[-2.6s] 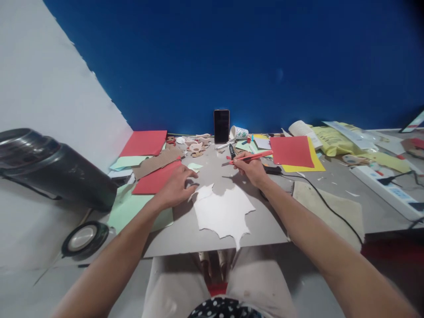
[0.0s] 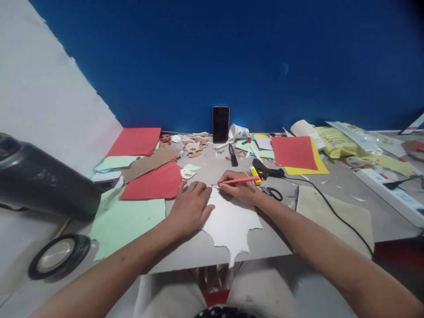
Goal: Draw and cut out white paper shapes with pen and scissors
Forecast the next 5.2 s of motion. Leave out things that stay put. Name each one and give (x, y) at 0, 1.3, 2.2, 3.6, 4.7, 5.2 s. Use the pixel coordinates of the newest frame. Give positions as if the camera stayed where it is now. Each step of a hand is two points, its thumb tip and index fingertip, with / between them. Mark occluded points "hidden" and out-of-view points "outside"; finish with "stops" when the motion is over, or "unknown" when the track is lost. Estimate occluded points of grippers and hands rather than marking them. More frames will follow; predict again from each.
red pen-shaped craft tool: (238, 180) (238, 182) (241, 180) (245, 176) (234, 195) (245, 177)
large jagged white sheet: (230, 223) (230, 223) (230, 223) (230, 223) (231, 226) (221, 221)
left hand: (211, 203)/(212, 195) (210, 204)/(211, 196) (210, 203)/(213, 194) (210, 203)/(215, 192) (212, 199)/(204, 180) (209, 189)/(205, 183)
right hand: (220, 187)/(221, 188) (223, 189)/(224, 189) (224, 187)/(225, 187) (230, 184)/(231, 185) (226, 185)/(216, 183) (225, 178)/(221, 173)

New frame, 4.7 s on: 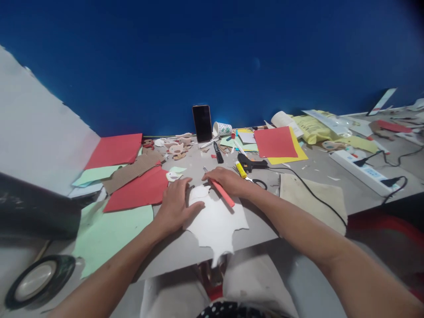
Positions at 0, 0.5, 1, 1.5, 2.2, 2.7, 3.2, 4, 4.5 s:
red pen-shaped craft tool: (222, 192) (229, 173) (230, 174) (231, 173) (233, 176) (231, 170) (225, 183) (226, 176) (221, 183)
large jagged white sheet: (216, 223) (204, 220) (206, 225) (205, 224) (203, 234) (198, 234) (200, 233) (208, 238) (134, 256)
left hand: (200, 199)/(191, 181) (194, 190)/(192, 184) (197, 194)/(196, 187) (194, 192)/(193, 185) (195, 194)/(195, 188) (192, 196)/(192, 191) (194, 192)/(192, 194) (195, 191)/(186, 197) (163, 178)/(157, 183)
right hand: (213, 184)/(203, 183) (209, 176)/(205, 172) (204, 181)/(207, 186) (205, 176)/(211, 187) (208, 190)/(212, 194) (214, 168)/(214, 163) (203, 193)/(207, 196) (201, 183)/(202, 187) (208, 177)/(205, 172)

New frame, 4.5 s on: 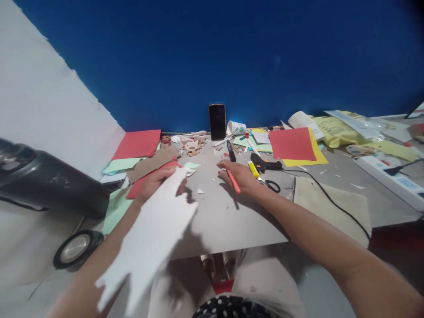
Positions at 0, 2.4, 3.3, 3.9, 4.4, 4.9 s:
red pen-shaped craft tool: (233, 180) (261, 162) (249, 155) (248, 155) (248, 151) (275, 138)
large jagged white sheet: (154, 237) hidden (214, 182) (216, 183) (214, 181) (237, 163)
right hand: (221, 173)/(218, 168) (232, 189)/(227, 190) (226, 166)/(226, 161) (226, 165)/(228, 160) (227, 164)/(230, 159) (241, 152)/(245, 147)

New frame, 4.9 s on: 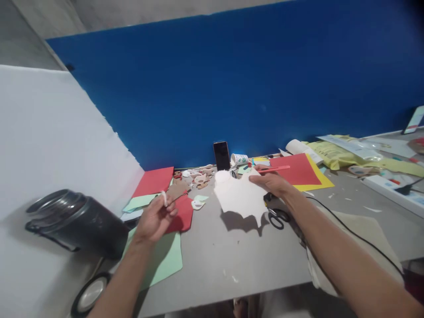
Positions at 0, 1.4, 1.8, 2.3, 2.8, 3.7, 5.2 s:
red pen-shaped craft tool: (273, 170) hidden (257, 190) (254, 185) (254, 182) (238, 197) (244, 191)
large jagged white sheet: (242, 195) (226, 174) (225, 176) (220, 178) (223, 202) (221, 215) (225, 213)
small white offcut strip: (164, 198) (222, 294) stops
left hand: (177, 202)/(172, 210) (217, 198)/(217, 195) (221, 200)/(220, 196) (219, 200)/(216, 197) (215, 217)/(209, 210) (219, 241)/(222, 244) (221, 219)/(215, 226)

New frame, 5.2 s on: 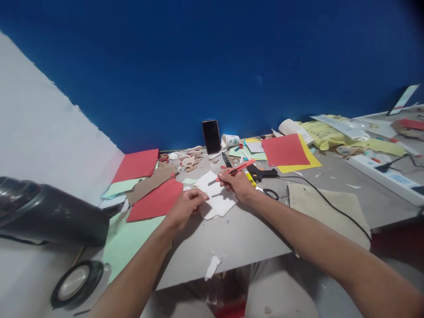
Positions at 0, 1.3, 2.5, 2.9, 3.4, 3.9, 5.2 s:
red pen-shaped craft tool: (235, 170) (223, 185) (226, 186) stops
left hand: (211, 200)/(205, 206) (208, 213)/(208, 212) (209, 214)/(207, 212) (209, 213)/(207, 212) (208, 214)/(207, 213) (208, 214)/(207, 213) (212, 214)/(207, 216)
right hand: (217, 175)/(221, 180) (211, 196)/(211, 197) (214, 197)/(215, 198) (214, 197)/(216, 197) (215, 198)/(217, 197) (216, 198)/(218, 198) (217, 200)/(220, 200)

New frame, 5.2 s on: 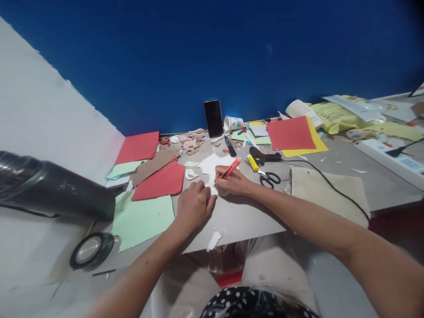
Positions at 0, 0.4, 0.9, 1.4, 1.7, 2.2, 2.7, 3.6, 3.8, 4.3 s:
red pen-shaped craft tool: (229, 169) (229, 168) (230, 166) (229, 170) (230, 173) (230, 172) (232, 173) (236, 176) (236, 180) (237, 180)
right hand: (218, 183)/(221, 182) (219, 183)/(222, 182) (219, 180)/(222, 181) (219, 185)/(221, 184) (220, 187)/(221, 185) (221, 188)/(222, 187) (221, 187)/(223, 187) (222, 186)/(224, 187) (223, 190)/(225, 189) (224, 191)/(226, 190)

